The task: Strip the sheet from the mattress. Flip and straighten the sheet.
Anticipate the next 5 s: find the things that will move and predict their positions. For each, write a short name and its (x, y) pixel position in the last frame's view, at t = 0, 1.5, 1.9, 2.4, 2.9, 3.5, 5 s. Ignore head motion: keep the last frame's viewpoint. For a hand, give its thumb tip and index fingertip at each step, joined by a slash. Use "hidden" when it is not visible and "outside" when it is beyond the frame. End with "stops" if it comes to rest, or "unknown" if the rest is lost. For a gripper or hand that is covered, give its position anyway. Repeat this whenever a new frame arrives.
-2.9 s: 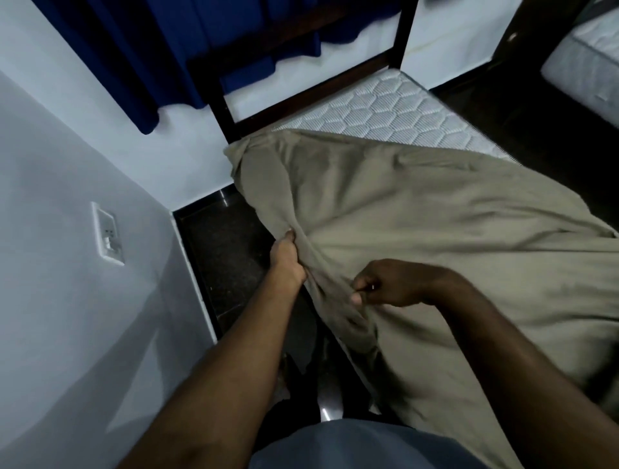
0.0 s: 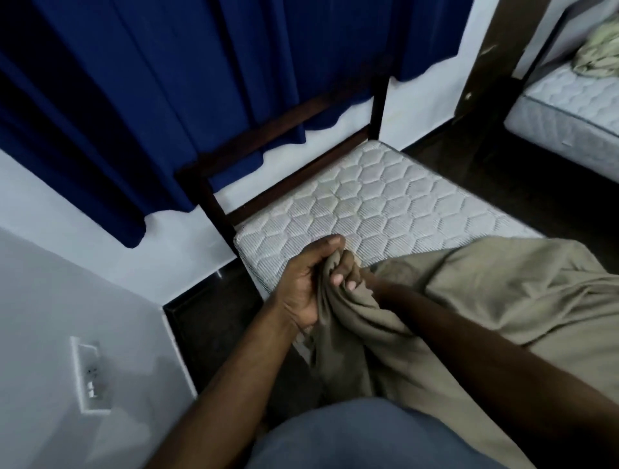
khaki bed sheet: (435, 358) (377, 348) (374, 346) (350, 338) (324, 329) (302, 323) (305, 333)
left hand: (351, 247)/(334, 265) (300, 212)/(312, 214) (304, 225)/(310, 235) (259, 220)/(259, 225) (252, 226)/(246, 222) (240, 204)/(237, 175) (191, 149)/(179, 193)
right hand: (347, 285)/(342, 283) (315, 222)/(309, 218) (323, 198)/(311, 194) (303, 173)/(290, 176) (276, 162)/(289, 185) (250, 187)/(264, 200) (222, 179)/(240, 197)

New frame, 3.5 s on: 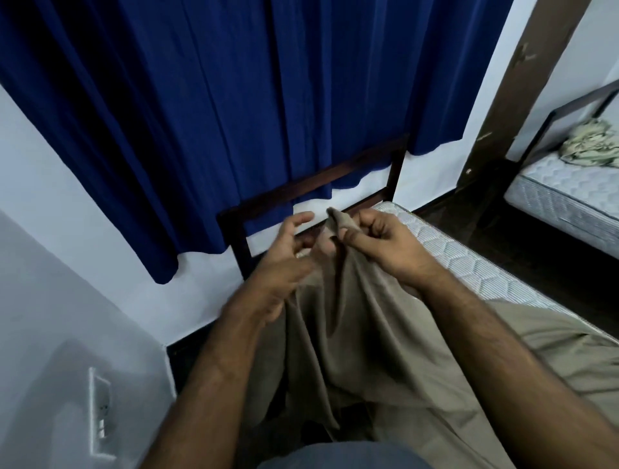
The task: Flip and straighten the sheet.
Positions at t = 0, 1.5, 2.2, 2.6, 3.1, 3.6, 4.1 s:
khaki bed sheet: (382, 353) (397, 358) (378, 346) (383, 348) (391, 347) (393, 346) (404, 339)
left hand: (342, 243)/(326, 220) (318, 198)/(299, 230) (291, 185)/(310, 206) (265, 178)/(284, 210) (374, 232)/(350, 235) (346, 200)/(332, 235) (367, 223)/(350, 265)
right hand: (338, 231)/(346, 243) (329, 222)/(329, 238) (349, 263)/(362, 272) (356, 241)/(365, 260) (354, 207)/(343, 212) (364, 202)/(358, 204) (364, 235)/(353, 229)

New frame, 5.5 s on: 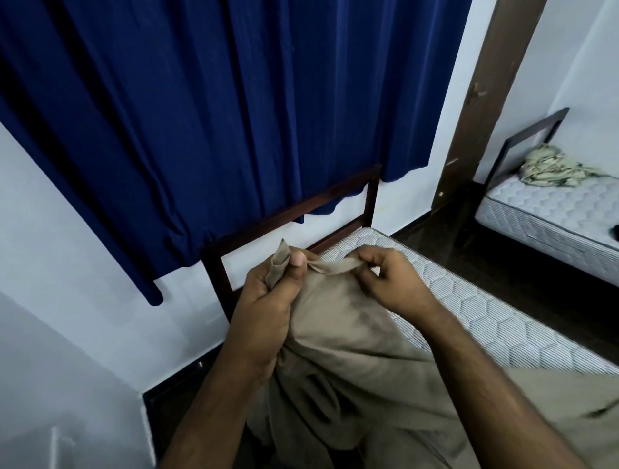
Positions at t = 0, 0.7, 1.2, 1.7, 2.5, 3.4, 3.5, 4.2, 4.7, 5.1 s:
khaki bed sheet: (377, 377) (371, 386) (384, 395) (387, 391) (388, 394) (388, 402) (389, 405) (371, 393) (366, 383) (367, 389)
left hand: (309, 246)/(323, 266) (274, 246)/(271, 289) (358, 276)/(344, 268) (297, 238)/(308, 268) (280, 246)/(280, 291) (302, 193)/(313, 220) (284, 186)/(311, 215) (258, 171)/(288, 203) (255, 184)/(274, 222) (282, 237)/(327, 269)
right hand: (356, 264)/(347, 272) (369, 247)/(353, 234) (321, 257)/(316, 254) (349, 275)/(355, 286) (394, 252)/(379, 247) (321, 284)/(320, 288) (319, 320)/(318, 322) (323, 278)/(315, 276) (350, 236)/(347, 231) (325, 262)/(319, 257)

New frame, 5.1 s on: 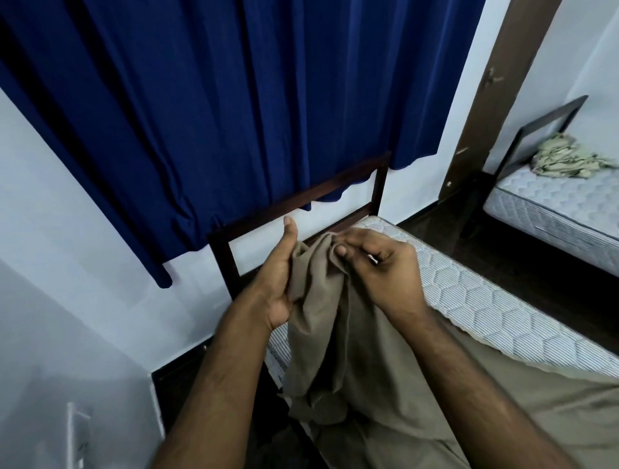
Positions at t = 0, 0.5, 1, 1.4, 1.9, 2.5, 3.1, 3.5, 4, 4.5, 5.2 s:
khaki bed sheet: (382, 372) (375, 369) (377, 379) (368, 367) (378, 384) (371, 367) (382, 386) (394, 388) (378, 374) (384, 376) (395, 383)
left hand: (298, 222)/(342, 255) (292, 232)/(309, 220) (294, 231)/(330, 229) (276, 207)/(308, 217) (342, 259)/(339, 238) (268, 200)/(257, 246) (335, 231)/(345, 239) (292, 231)/(301, 238) (320, 238)/(303, 252) (349, 238)/(344, 228) (348, 237)/(348, 243)
right hand: (342, 247)/(335, 242) (345, 262)/(338, 265) (330, 293)/(321, 293) (367, 225)/(362, 222) (337, 255)/(332, 251) (369, 241)/(366, 243) (361, 242)/(355, 241) (323, 307)/(323, 316) (357, 237)/(355, 238) (364, 226)/(358, 225) (354, 262)/(357, 266)

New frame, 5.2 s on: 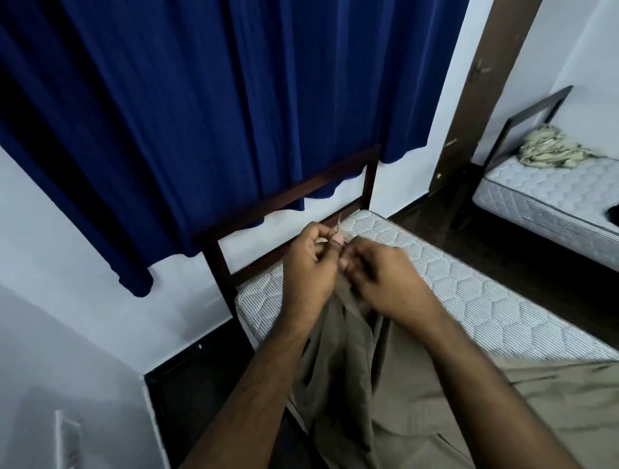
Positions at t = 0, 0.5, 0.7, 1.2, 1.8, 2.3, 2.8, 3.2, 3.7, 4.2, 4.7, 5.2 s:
khaki bed sheet: (387, 382) (387, 378) (386, 378) (391, 367) (408, 280) (418, 241) (418, 275) (418, 297) (423, 308) (418, 296) (428, 300) (428, 296)
left hand: (337, 235)/(337, 241) (345, 238)/(344, 244) (341, 236)/(345, 243) (360, 240)/(341, 226) (369, 146)/(365, 156) (316, 106)/(300, 152) (347, 193)/(348, 173) (339, 165)/(347, 178) (351, 169)/(353, 179) (330, 167)/(335, 165) (382, 199)/(370, 208) (369, 177)/(360, 144)
right hand: (343, 261)/(347, 265) (354, 232)/(356, 235) (351, 230)/(353, 230) (367, 207)/(364, 213) outside/(383, 11) outside outside (395, 4)/(384, 25) (402, 15)/(394, 36) (413, 12)/(398, 36) (411, 9)/(397, 29) (395, 8)/(381, 27)

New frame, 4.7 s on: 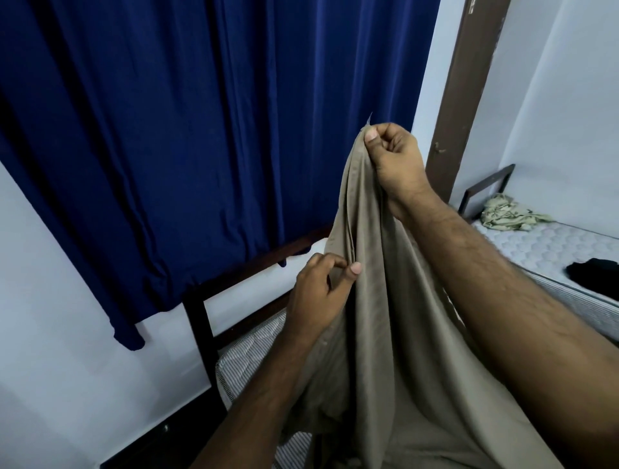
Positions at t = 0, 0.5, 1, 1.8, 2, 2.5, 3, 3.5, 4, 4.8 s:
khaki bed sheet: (401, 353) (401, 349) (394, 345) (402, 361) (396, 355) (387, 353) (371, 348) (409, 363) (422, 380) (356, 359)
left hand: (357, 263)/(348, 270) (346, 244)/(337, 218) (316, 252)/(320, 269) (346, 267)/(353, 263) (317, 260)/(324, 254) (303, 259)/(313, 263) (265, 257)/(268, 258) (359, 292)/(359, 290) (372, 305)/(381, 300) (246, 246)/(247, 240)
right hand: (369, 130)/(360, 140) (357, 130)/(349, 140) (386, 125)/(378, 134) (363, 131)/(357, 142) (365, 129)/(359, 138) (362, 138)/(357, 147) (395, 145)/(388, 153) (413, 134)/(402, 139) (417, 133)/(405, 142) (376, 171)/(366, 190)

